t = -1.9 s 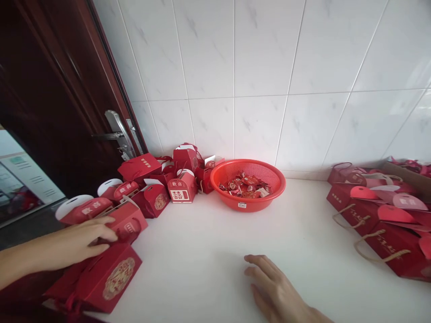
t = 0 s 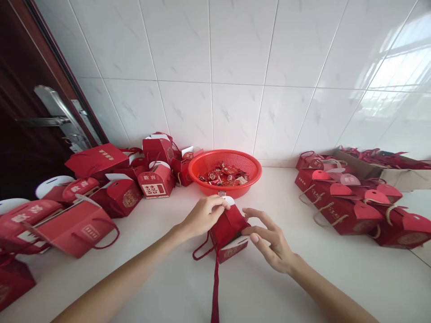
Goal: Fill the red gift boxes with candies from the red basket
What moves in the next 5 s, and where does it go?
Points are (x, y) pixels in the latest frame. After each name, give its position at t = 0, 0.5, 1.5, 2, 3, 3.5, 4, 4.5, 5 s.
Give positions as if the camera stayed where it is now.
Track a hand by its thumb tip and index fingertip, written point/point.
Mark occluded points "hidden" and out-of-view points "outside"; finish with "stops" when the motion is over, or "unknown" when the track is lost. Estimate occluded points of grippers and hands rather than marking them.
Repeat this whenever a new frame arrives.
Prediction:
red gift box with gold emblem: (230, 233) (226, 225) (227, 234) (223, 232) (223, 232) (223, 232) (230, 231) (228, 225) (231, 228)
dark red ribbon: (216, 283) (216, 285) (215, 286) (210, 248) hidden hidden hidden hidden hidden
left hand: (224, 203)/(230, 212) (222, 208)/(226, 202) (231, 227)/(231, 227) (228, 166)/(223, 180) (220, 175)/(221, 174) (220, 208)/(218, 211) (225, 212)/(219, 221) (235, 199)/(225, 211) (229, 222)/(236, 193)
right hand: (254, 234)/(242, 239) (250, 228)/(238, 223) (244, 227)/(239, 218) (218, 200)/(223, 180) (359, 145)/(359, 147) (301, 162)/(299, 159) (227, 224)/(232, 237) (239, 224)/(234, 218) (239, 224)/(241, 208)

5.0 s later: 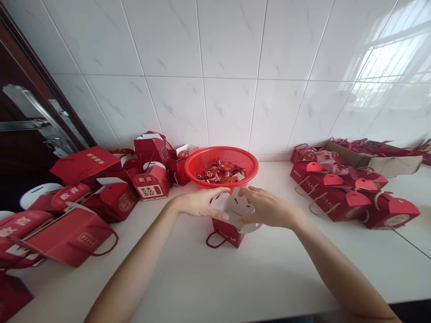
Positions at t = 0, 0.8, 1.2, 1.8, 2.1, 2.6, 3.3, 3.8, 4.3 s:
left hand: (230, 218)/(234, 189) (226, 230)/(233, 199) (221, 179)/(220, 175) (224, 163)/(226, 154) (225, 162)/(226, 155) (221, 160)/(222, 157) (223, 158)/(224, 161) (225, 161)/(225, 154) (231, 164)/(229, 162)
right hand: (239, 220)/(241, 204) (241, 203)/(243, 194) (235, 174)/(236, 176) (229, 156)/(233, 157) (229, 157)/(236, 161) (235, 158)/(243, 161) (230, 165)/(232, 153) (228, 164)/(227, 162) (231, 160)/(231, 158)

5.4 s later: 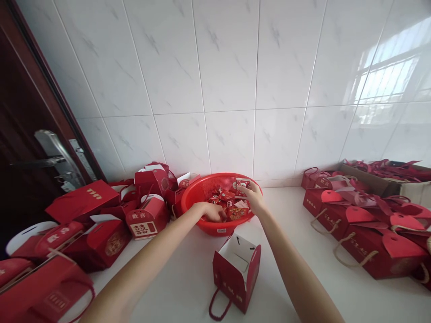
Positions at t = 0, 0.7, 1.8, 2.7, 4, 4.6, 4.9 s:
left hand: (218, 227)/(224, 227) (235, 212)/(235, 210) (233, 189)/(232, 194) (232, 195)/(233, 198) (225, 186)/(225, 181) (229, 191)/(226, 181) (228, 188)/(226, 181)

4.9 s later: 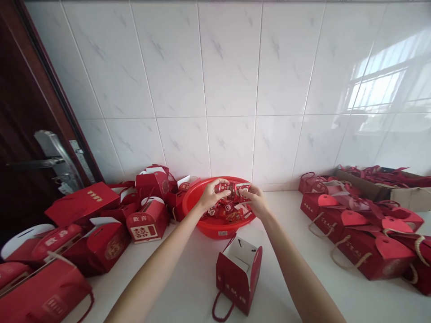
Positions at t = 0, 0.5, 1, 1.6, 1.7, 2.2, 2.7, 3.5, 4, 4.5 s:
red gift box with gold emblem: (239, 274) (239, 274) (235, 275) (234, 277) (235, 278) (239, 279) (236, 280) (235, 274) (233, 269) (232, 268)
handful of red wrapped candies: (236, 191) (248, 207) (246, 233) (245, 236) (247, 235) (242, 233) (235, 246) (231, 242) (233, 252) (231, 256)
left hand: (230, 191)/(228, 184) (234, 213)/(233, 199) (233, 264)/(232, 255) (212, 278)/(234, 239) (212, 277)/(234, 237) (217, 274)/(236, 241) (216, 272)/(229, 246) (219, 266)/(226, 246) (218, 259)/(231, 233) (214, 259)/(233, 240)
right hand: (239, 189)/(239, 188) (255, 204)/(255, 202) (252, 238)/(245, 236) (252, 242)/(249, 238) (253, 243)/(252, 238) (246, 237)/(247, 233) (237, 250)/(234, 248) (222, 241)/(226, 240) (237, 254)/(229, 241) (232, 267)/(227, 256)

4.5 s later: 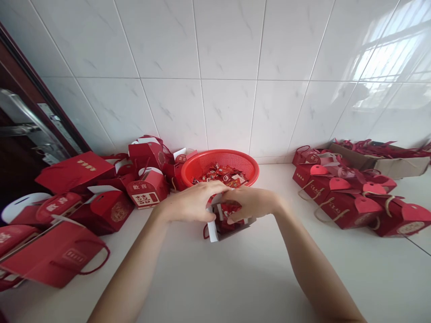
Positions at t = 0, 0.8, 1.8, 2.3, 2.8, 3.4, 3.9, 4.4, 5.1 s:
red gift box with gold emblem: (230, 223) (229, 224) (222, 226) (224, 230) (225, 230) (233, 231) stops
left hand: (214, 216)/(231, 202) (211, 215)/(233, 195) (209, 224)/(223, 198) (217, 215)/(227, 201) (232, 205)/(222, 216) (233, 224)/(239, 214) (233, 224)/(237, 214) (234, 225)/(239, 215) (219, 215)/(222, 199)

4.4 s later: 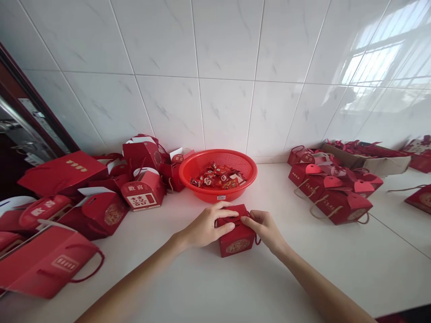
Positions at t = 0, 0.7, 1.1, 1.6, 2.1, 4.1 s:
red gift box with gold emblem: (235, 232) (236, 232) (236, 231) (247, 233) (224, 234) (388, 211)
left hand: (235, 225)/(239, 215) (220, 215)/(221, 198) (216, 220)/(223, 202) (213, 207)/(230, 186) (229, 223)/(229, 183) outside
right hand: (240, 215)/(256, 226) (245, 210)/(260, 224) (261, 202)/(267, 215) (247, 204)/(250, 206) (233, 208)/(230, 209) (373, 176)/(379, 174)

